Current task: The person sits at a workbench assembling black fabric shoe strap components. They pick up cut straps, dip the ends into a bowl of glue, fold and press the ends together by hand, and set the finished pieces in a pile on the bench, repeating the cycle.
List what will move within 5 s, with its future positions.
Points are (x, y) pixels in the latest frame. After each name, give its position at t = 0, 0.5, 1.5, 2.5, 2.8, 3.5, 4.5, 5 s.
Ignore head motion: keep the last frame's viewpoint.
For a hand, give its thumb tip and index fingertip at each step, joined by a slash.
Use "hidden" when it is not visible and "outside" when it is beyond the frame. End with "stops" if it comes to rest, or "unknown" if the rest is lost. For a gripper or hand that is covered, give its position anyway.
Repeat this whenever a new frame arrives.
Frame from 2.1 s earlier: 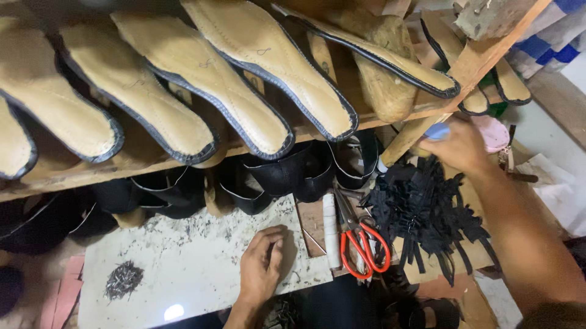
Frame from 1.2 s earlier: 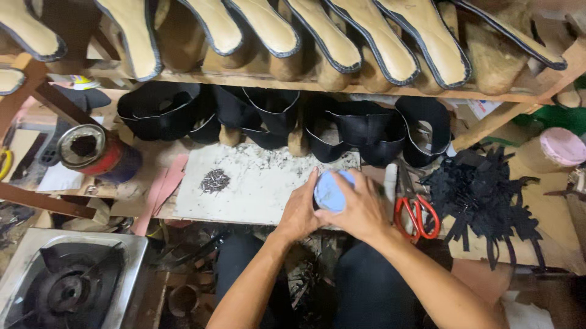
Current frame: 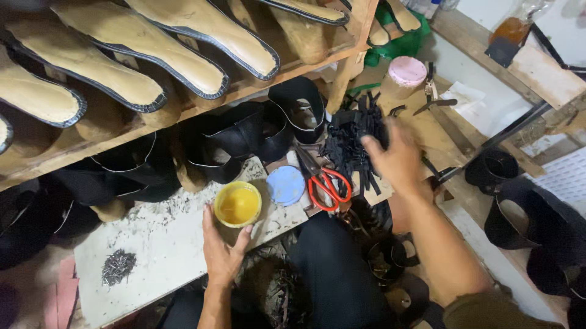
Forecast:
yellow glue tub: (238, 205) (237, 203) (232, 194) stops
pile of black fabric straps: (354, 142) (346, 129) (361, 148) (149, 235) stops
black leafy fabric strap: hidden hidden hidden (334, 128) (338, 128) (295, 227) (234, 302) (237, 308)
left hand: (252, 227)/(203, 202) (250, 226)/(202, 199) (219, 224)/(189, 204) (163, 308)/(143, 293) (205, 300)/(201, 283) (253, 275)/(254, 257) (224, 274)/(222, 268) (228, 278)/(229, 262)
right hand: (359, 140)/(385, 118) (324, 152)/(367, 101) (358, 171)/(363, 122) (321, 165)/(317, 161) (328, 135)/(341, 117) (310, 233)/(307, 222) (237, 231)/(232, 202) (238, 225)/(231, 196)

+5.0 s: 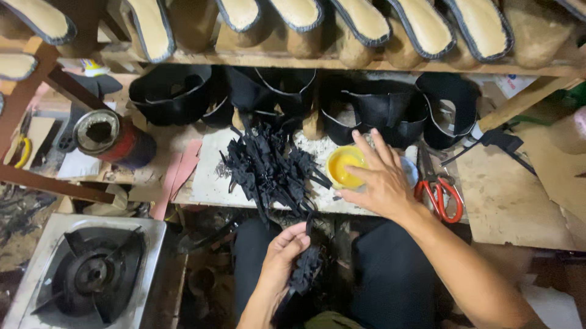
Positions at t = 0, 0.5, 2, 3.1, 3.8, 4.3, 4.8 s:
black leafy fabric strap: (307, 269) (304, 268) (316, 253) (306, 217) (308, 215) (303, 214) (333, 232)
left hand: (306, 239)/(311, 226) (307, 239)/(315, 221) (314, 237)/(305, 213) (315, 237)/(312, 238) (318, 229)/(319, 226) (315, 229)/(315, 226) (334, 248)/(337, 246)
right hand: (341, 201)/(346, 172) (346, 214)/(344, 201) (329, 247)/(333, 209) (337, 198)/(345, 168) (340, 258)/(326, 245) (343, 258)/(326, 250) (343, 248)/(344, 223)

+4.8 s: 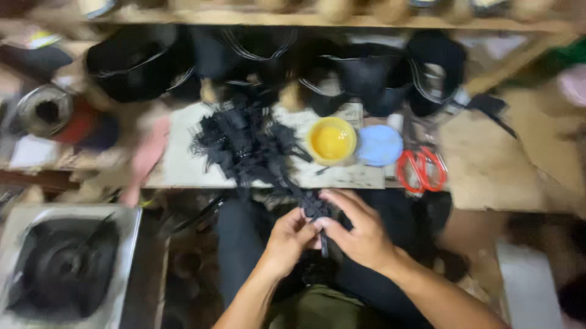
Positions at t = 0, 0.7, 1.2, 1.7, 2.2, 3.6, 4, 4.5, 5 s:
black leafy fabric strap: (314, 207) (464, 156) (463, 147) stops
black leafy fabric strap: hidden hidden hidden (236, 159) (233, 201) (291, 251) (288, 259) (286, 263) (298, 218)
left hand: (319, 222)/(321, 219) (304, 225)/(313, 236) (225, 157)/(226, 163) (234, 134)/(227, 142) (227, 169)/(222, 168) (292, 214)/(298, 200) (289, 225)/(302, 199) (289, 227)/(303, 202) (284, 207)/(285, 191)
right hand: (327, 221)/(327, 196) (469, 159)/(497, 135) (439, 162)/(449, 142) (395, 176)/(398, 156) (345, 168)/(346, 147) (312, 212)/(296, 199) (318, 204)/(301, 198) (320, 198)/(303, 190) (303, 222)/(308, 171)

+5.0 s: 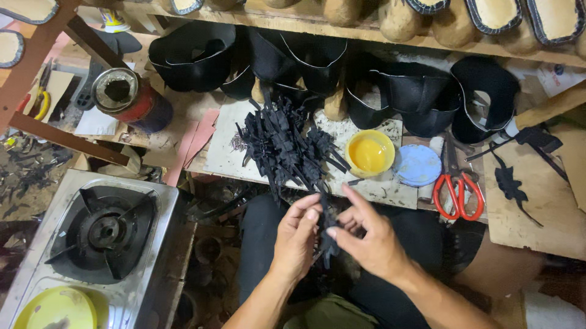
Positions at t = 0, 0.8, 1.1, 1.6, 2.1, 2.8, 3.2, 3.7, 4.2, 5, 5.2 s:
black leafy fabric strap: (328, 228) (311, 202) (307, 194) (313, 194) (311, 195) (486, 229) (554, 236) (525, 216) (527, 190) stops
left hand: (315, 215)/(318, 200) (320, 221)/(319, 225) (315, 210)/(315, 212) (319, 210)/(322, 209) (319, 210)/(321, 209) (328, 255)/(333, 247) (332, 257)/(344, 252) (332, 254)/(341, 248) (306, 238)/(308, 235) (269, 137)/(249, 134) (269, 141)/(253, 133)
right hand: (333, 233)/(346, 183) (364, 179)/(377, 170) (346, 233)/(340, 221) (349, 240)/(331, 231) (357, 238)/(343, 232) (481, 241)/(512, 224) (551, 239)/outside (524, 217)/(553, 197) (563, 208)/(568, 196) (463, 205)/(470, 184) (456, 211)/(459, 191)

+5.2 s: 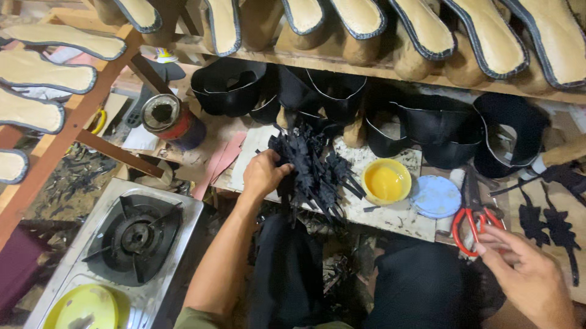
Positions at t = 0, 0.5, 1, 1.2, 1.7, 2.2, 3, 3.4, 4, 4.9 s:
black leafy fabric strap: hidden (281, 176) (269, 188) (298, 235) (310, 277) (326, 291) (317, 301) (345, 242) (335, 230) (335, 215)
left hand: (291, 165)/(276, 157) (289, 168)/(279, 154) (260, 169)/(262, 163) (292, 206)/(293, 210) (317, 245)/(320, 231) (337, 258)/(344, 237) (331, 266)/(345, 239) (338, 250)/(339, 231) (339, 255)/(338, 259) (342, 237)/(342, 241)
right hand: (480, 250)/(484, 228) (452, 246)/(456, 222) (426, 237)/(427, 216) (391, 218)/(399, 195) (382, 216)/(391, 210) (357, 259)/(343, 241) (368, 241)/(356, 223) (348, 256)/(363, 205) (369, 218)/(381, 189) (366, 273)/(347, 260)

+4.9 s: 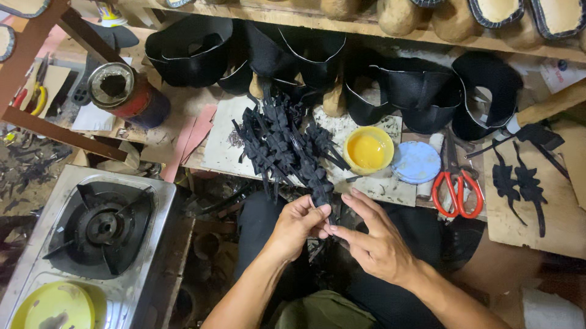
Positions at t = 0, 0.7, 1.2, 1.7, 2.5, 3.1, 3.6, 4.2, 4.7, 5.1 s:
black leafy fabric strap: (318, 186) (349, 221) (575, 209) (548, 192) stops
black leafy fabric strap: hidden hidden hidden hidden (257, 150) (301, 240) (314, 243) (347, 213) (335, 244) (326, 254)
black leafy fabric strap: hidden hidden hidden hidden hidden hidden hidden (257, 126) (250, 142) (250, 142)
left hand: (326, 207)/(326, 211) (353, 241)/(356, 239) (312, 239)/(317, 235) (281, 207)/(286, 225) (251, 136)/(244, 144) (305, 211)/(305, 204) (319, 213)/(321, 203) (295, 154)/(280, 127) (337, 222)/(344, 211) (329, 231)/(340, 212)
right hand: (351, 240)/(333, 229) (358, 232)/(376, 192) (571, 213)/outside (572, 197)/outside (465, 200)/(470, 178) (358, 187)/(365, 160) (359, 207)/(359, 185) (365, 206)/(379, 162) (360, 205)/(366, 175) (350, 223)/(345, 205)

